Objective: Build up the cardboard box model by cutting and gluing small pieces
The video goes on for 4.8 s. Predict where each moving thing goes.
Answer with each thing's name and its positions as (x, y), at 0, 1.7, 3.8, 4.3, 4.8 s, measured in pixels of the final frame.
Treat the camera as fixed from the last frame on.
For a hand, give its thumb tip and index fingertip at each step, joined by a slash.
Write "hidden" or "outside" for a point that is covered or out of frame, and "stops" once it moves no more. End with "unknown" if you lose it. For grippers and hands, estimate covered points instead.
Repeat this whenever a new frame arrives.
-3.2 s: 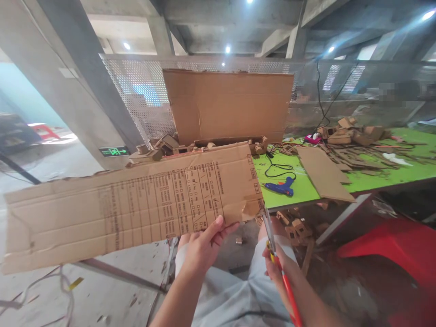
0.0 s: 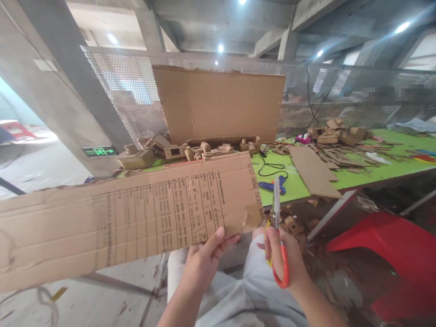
long printed cardboard sheet: (135, 221) (200, 230) (139, 188) (137, 177) (142, 191)
red-handled scissors: (277, 229) (287, 239) (239, 277) (237, 275) hidden
left hand: (224, 228)/(226, 230) (197, 274)/(204, 251) (180, 249)/(183, 232) (186, 253)/(181, 232) (183, 256)/(190, 250)
right hand: (268, 227)/(267, 248) (267, 240)/(270, 251) (228, 281)/(229, 263) (229, 270)/(228, 258) unknown

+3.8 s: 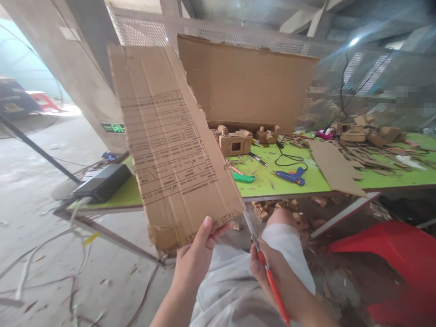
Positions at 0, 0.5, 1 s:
long printed cardboard sheet: (174, 150) (172, 139) (177, 152)
left hand: (213, 215)/(211, 203) (218, 221)/(208, 202) (217, 222)/(219, 219)
right hand: (249, 256)/(248, 241) (251, 246)/(249, 235) unknown

